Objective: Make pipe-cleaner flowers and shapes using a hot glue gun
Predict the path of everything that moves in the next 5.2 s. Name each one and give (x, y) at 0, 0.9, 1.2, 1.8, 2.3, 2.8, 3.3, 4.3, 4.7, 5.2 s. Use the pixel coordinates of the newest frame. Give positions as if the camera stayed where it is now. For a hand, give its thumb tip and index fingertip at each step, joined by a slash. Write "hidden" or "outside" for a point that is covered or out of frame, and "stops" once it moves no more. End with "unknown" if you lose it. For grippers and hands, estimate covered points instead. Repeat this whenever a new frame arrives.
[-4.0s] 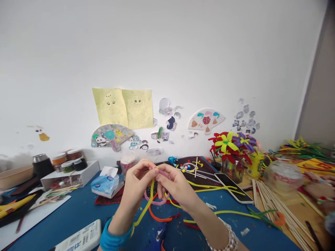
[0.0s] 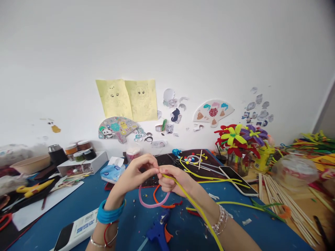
pink pipe cleaner: (150, 206) (155, 213) (165, 184) (168, 195) (162, 221) (169, 196) (171, 209) (187, 213) (209, 204) (211, 208)
yellow pipe cleaner: (198, 208) (197, 208) (192, 209) (182, 212) (207, 214) (193, 212) (190, 210) (208, 218) (221, 204) (210, 198)
left hand: (158, 169)/(157, 170) (157, 168)/(158, 170) (160, 164)/(158, 168) (155, 167)/(158, 167) (155, 173)/(162, 171) (159, 167)/(160, 170) (159, 163)/(161, 163) (160, 163)/(158, 170) (161, 169)/(162, 169) (160, 171)/(164, 166)
right hand: (160, 171)/(161, 178) (161, 171)/(161, 178) (160, 167)/(161, 174) (161, 174)/(158, 176) (165, 175)/(163, 182) (164, 169)/(161, 172) (167, 164)/(164, 167) (168, 168)/(163, 167) (166, 168)/(167, 172) (168, 171)/(171, 180)

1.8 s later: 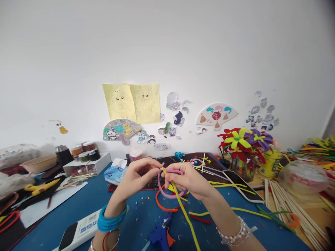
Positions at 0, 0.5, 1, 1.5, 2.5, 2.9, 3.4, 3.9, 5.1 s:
pink pipe cleaner: (172, 197) (166, 222) (172, 198) (175, 212) (190, 216) (213, 207) (215, 212) (202, 211) (211, 206)
yellow pipe cleaner: (186, 215) (210, 217) (196, 215) (194, 213) (212, 222) (226, 208) (214, 201) (226, 213) (216, 211)
left hand: (159, 169)/(162, 169) (159, 175)/(166, 173) (163, 169)/(164, 172) (163, 165)/(165, 165) (164, 165)/(162, 172) (165, 171)/(166, 171) (164, 174)/(167, 169) (164, 171)/(162, 179) (159, 165)/(160, 169)
right hand: (165, 176)/(162, 178) (169, 177)/(167, 184) (168, 171)/(165, 174) (171, 166)/(168, 169) (172, 170)/(166, 169) (170, 170)/(170, 174) (172, 173)/(175, 182) (169, 172)/(168, 174) (168, 170)/(166, 171)

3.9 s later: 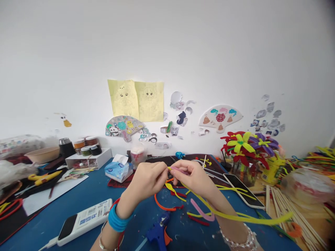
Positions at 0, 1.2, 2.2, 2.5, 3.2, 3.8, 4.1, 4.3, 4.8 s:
pink pipe cleaner: (202, 213) (212, 209) (200, 222) (198, 221) (184, 220) (204, 204) (193, 217) (188, 226) (185, 238)
yellow pipe cleaner: (228, 217) (217, 214) (213, 207) (206, 213) (191, 212) (189, 193) (200, 202) (197, 203) (192, 217)
left hand: (166, 170)/(163, 178) (160, 163)/(162, 168) (159, 167)/(166, 167) (159, 162)/(162, 164) (157, 161)/(162, 157) (159, 166)/(160, 170) (155, 166)/(162, 163) (153, 168)/(159, 167) (154, 175)/(155, 177)
right hand: (171, 171)/(169, 174) (170, 169)/(168, 170) (167, 176)/(164, 180) (163, 175)/(161, 180) (167, 169)/(164, 170) (173, 171)/(169, 172) (166, 175)/(163, 180) (164, 178)/(162, 184) (160, 192)/(158, 197)

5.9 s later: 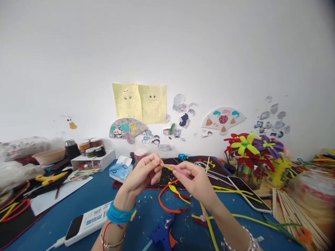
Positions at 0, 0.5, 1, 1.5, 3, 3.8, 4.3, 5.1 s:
pink pipe cleaner: (202, 211) (202, 223) (192, 211) (195, 205) (203, 222) (187, 215) (184, 216) (193, 212)
yellow pipe cleaner: (208, 222) (214, 217) (211, 230) (170, 163) (210, 223) (188, 215) (187, 221) (198, 218)
left hand: (161, 159)/(160, 167) (159, 169)/(161, 171) (165, 157)/(166, 162) (163, 155)/(164, 160) (165, 162)/(163, 167) (167, 163)/(163, 170) (167, 172)/(167, 173) (169, 164)/(172, 165)
right hand: (176, 171)/(176, 174) (170, 183)/(173, 188) (179, 170)/(179, 172) (179, 170)/(175, 166) (168, 181)/(170, 183) (166, 178)/(167, 182) (168, 186)/(171, 188) (170, 178)/(172, 179)

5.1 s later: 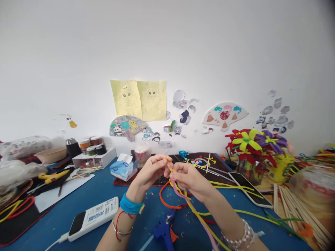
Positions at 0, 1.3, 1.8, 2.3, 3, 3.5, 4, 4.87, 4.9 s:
pink pipe cleaner: (193, 209) (204, 215) (201, 210) (198, 209) (189, 189) (209, 194) (192, 221) (190, 219) (196, 220)
yellow pipe cleaner: (198, 215) (212, 221) (205, 214) (213, 223) (183, 195) (211, 176) (187, 195) (176, 167) (175, 167)
left hand: (168, 161)/(171, 162) (161, 153)/(164, 154) (165, 159)/(165, 160) (165, 153)/(166, 154) (182, 163)/(183, 175) (181, 177)/(183, 179) (165, 165)/(169, 167) (165, 159)/(166, 162) (165, 161)/(167, 162)
right hand: (170, 175)/(172, 177) (168, 171)/(172, 175) (167, 177)/(171, 181) (171, 166)/(174, 170) (186, 153)/(187, 155) (198, 153)/(198, 156) (171, 177)/(172, 180) (172, 169)/(172, 171) (172, 169)/(172, 172)

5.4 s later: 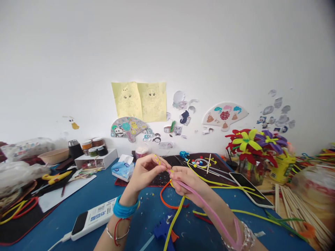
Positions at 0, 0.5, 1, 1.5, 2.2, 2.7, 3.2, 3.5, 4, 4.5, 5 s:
pink pipe cleaner: (208, 208) (169, 166) (219, 204) (198, 222) (199, 206) (202, 213) (199, 204) (197, 209) (193, 208) (202, 194) (198, 191)
yellow pipe cleaner: (177, 213) (221, 189) (198, 222) (177, 170) (185, 194) (182, 170) (180, 208) (182, 214) (182, 170) (190, 206) (200, 213)
left hand: (166, 166)/(163, 170) (169, 158)/(168, 166) (166, 174)/(169, 171) (170, 158)/(170, 163) (168, 179)/(169, 179) (168, 160)/(170, 162) (167, 168)/(169, 166) (168, 177)/(169, 177) (170, 160)/(168, 163) (169, 162)/(171, 164) (167, 171)/(168, 171)
right hand: (171, 173)/(176, 180) (175, 173)/(174, 174) (172, 177)/(178, 185) (177, 170)/(176, 173) (172, 181)/(174, 188) (174, 167)/(176, 169) (171, 171)/(170, 174) (169, 181)/(169, 185) (174, 167)/(175, 168) (172, 169)/(173, 170) (169, 176)/(170, 179)

